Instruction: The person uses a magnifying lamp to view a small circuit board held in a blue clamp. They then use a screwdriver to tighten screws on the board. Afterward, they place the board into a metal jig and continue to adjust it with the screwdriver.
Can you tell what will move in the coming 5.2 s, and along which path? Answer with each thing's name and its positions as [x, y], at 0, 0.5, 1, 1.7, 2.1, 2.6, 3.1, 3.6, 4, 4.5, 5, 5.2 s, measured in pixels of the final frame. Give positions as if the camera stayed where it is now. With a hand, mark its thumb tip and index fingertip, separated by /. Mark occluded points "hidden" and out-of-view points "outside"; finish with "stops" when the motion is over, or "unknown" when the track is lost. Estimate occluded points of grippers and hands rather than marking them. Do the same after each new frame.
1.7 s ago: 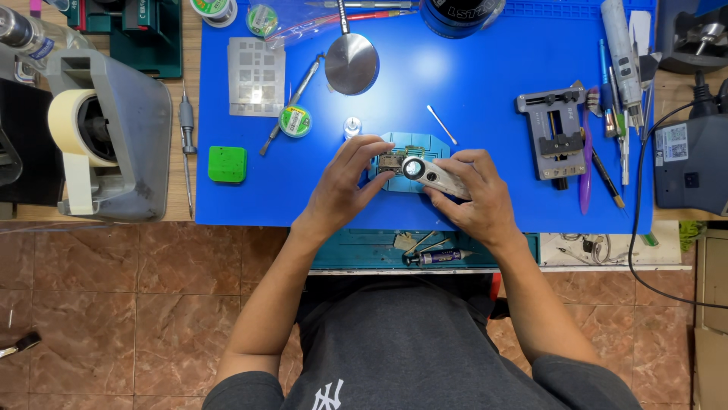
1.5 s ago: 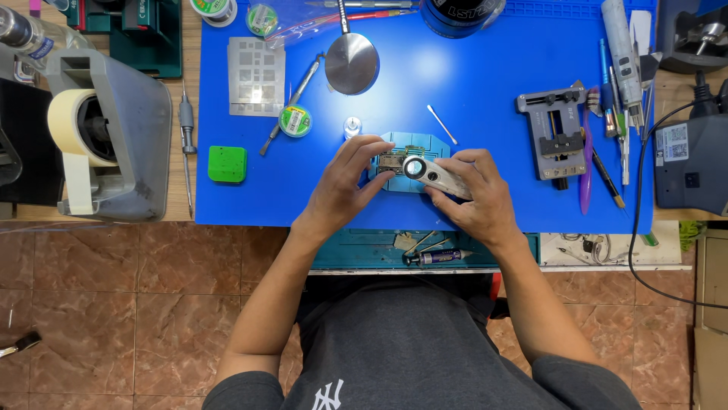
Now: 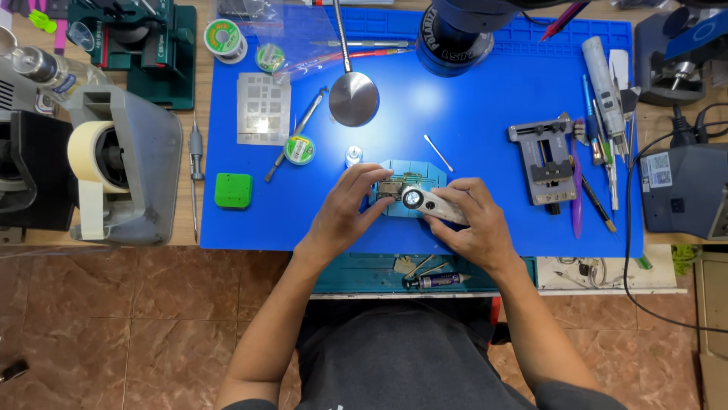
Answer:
white handheld magnifier: [435, 206] [435, 207] [434, 207] [434, 208] [434, 208] [434, 208] [429, 208] [428, 206] [427, 204] [428, 203] [445, 200] [471, 189]
left hand: [391, 195]/[392, 171] [390, 199]/[392, 173] [390, 199]/[392, 173] [391, 200]/[392, 173] [391, 199]/[391, 173] [391, 200]/[391, 174] [391, 201]/[393, 175] [391, 200]/[393, 174] [391, 200]/[391, 174] [390, 201]/[393, 175] [392, 199]/[388, 174] [372, 187]/[360, 185]
right hand: [429, 213]/[433, 191] [430, 213]/[432, 191] [429, 213]/[433, 191] [429, 213]/[432, 189] [429, 214]/[433, 191] [429, 215]/[432, 191] [426, 213]/[427, 191] [423, 213]/[426, 190] [422, 213]/[426, 188] [422, 213]/[428, 188] [432, 205]/[445, 181] [472, 188]/[464, 185]

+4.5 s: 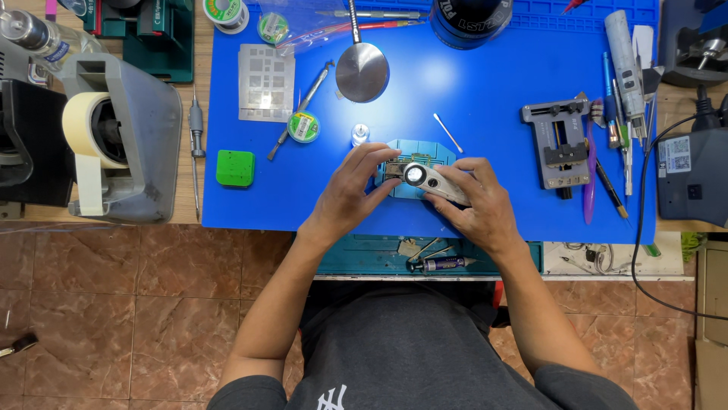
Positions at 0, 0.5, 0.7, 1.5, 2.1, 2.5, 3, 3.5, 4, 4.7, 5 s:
white handheld magnifier: [437, 183] [455, 180] [483, 168] [477, 85] stops
purple-labelled flux syringe: [441, 263] [441, 263] [441, 263] [441, 263] [441, 263] [441, 263] [428, 255] [527, 147] [493, 142] [482, 149] [474, 153]
small clear bottle: [361, 134] [361, 134] [361, 134] [323, 154] [322, 145] stops
left hand: [398, 180]/[401, 153] [399, 178]/[397, 152] [380, 165]/[367, 162] [335, 157]/[326, 139] [336, 164]/[301, 139] [327, 150]/[312, 132] [342, 180]/[337, 174] [395, 177]/[397, 149] stops
right hand: [430, 194]/[437, 167] [441, 185]/[456, 160] [484, 168]/[475, 165] [469, 90]/[480, 78] [424, 198]/[437, 131] [432, 205]/[436, 175] [434, 274]/[426, 267] [576, 143]/[525, 127] [531, 118]/[483, 155] [514, 126]/[472, 159] [494, 129]/[466, 164]

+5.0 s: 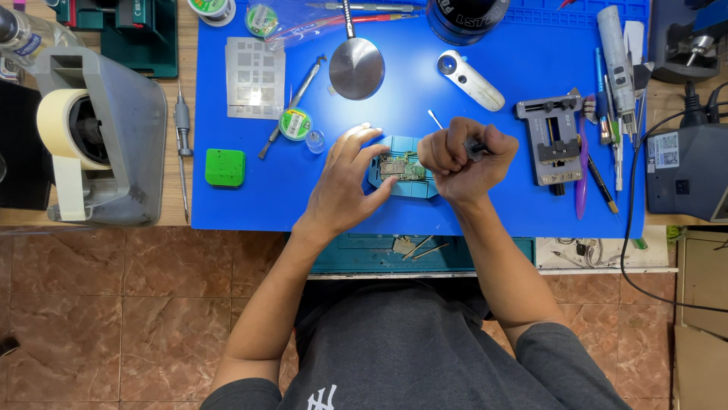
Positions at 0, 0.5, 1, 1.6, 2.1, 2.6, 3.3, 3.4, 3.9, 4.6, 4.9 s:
purple-labelled flux syringe: [472, 149] [466, 155] [465, 157] [466, 159] [458, 158] [457, 157] [463, 158] [463, 158] [461, 164] stops
right hand: [495, 126]/[465, 161] [487, 138]/[459, 167] [483, 143]/[458, 172] [483, 145]/[458, 173] [471, 142]/[449, 172] [470, 142]/[448, 172] [478, 143]/[456, 172] [477, 143]/[456, 173] [475, 152]/[453, 177] stops

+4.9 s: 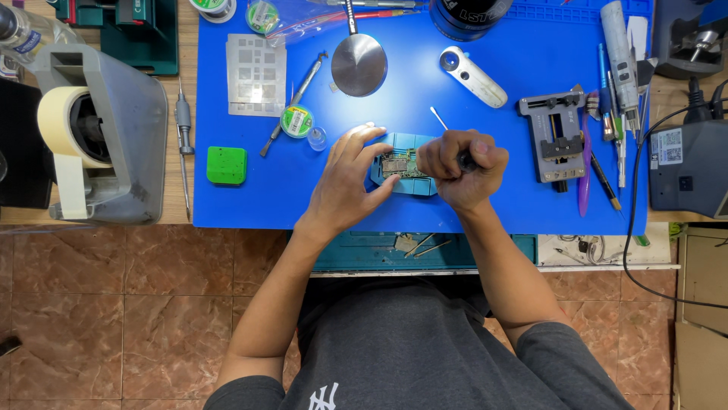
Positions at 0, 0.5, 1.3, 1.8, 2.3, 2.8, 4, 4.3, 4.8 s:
small green circuit board: [403, 164] [403, 164] [400, 162] [391, 175] [394, 175] [377, 169] [371, 171] [364, 167] [380, 158]
light blue octagonal board holder: [409, 164] [409, 164] [426, 168] [419, 85] [432, 65] stops
purple-labelled flux syringe: [464, 161] [516, 132] [631, 165] stops
grey metal clamp jig: [556, 137] [556, 137] [556, 137] [556, 137] [563, 126] [443, 171] [427, 172] stops
left hand: [396, 175]/[393, 148] [397, 179]/[394, 148] [393, 176]/[379, 151] [383, 188]/[370, 163] [383, 187]/[373, 160] [370, 185]/[351, 160] [379, 186]/[347, 177] [374, 183]/[339, 173] [389, 175]/[358, 164]
right hand: [478, 149]/[457, 174] [596, 109]/[521, 118] [428, 210]/[436, 149] [424, 120]/[446, 59] [540, 151]/[602, 117] [449, 211]/[464, 152] [490, 166]/[490, 158] [477, 176]/[472, 170] [472, 177]/[472, 170]

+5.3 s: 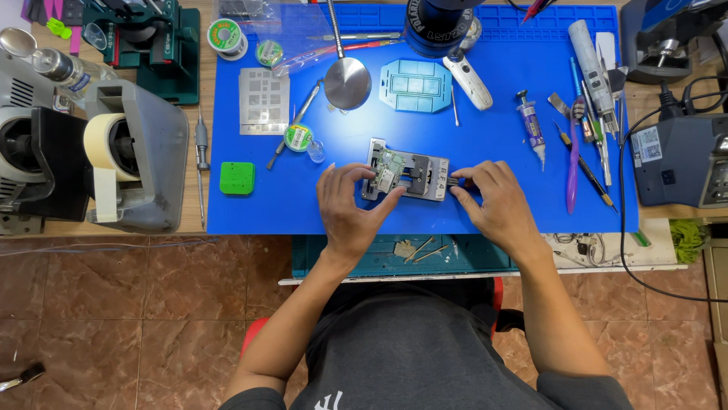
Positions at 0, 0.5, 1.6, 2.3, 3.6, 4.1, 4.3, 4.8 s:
left hand: [403, 190]/[371, 179] [412, 193]/[374, 182] [389, 208]/[376, 143] [395, 198]/[381, 122] [396, 197]/[382, 121] [397, 193]/[381, 119] [393, 202]/[378, 131] [373, 176]/[376, 173]

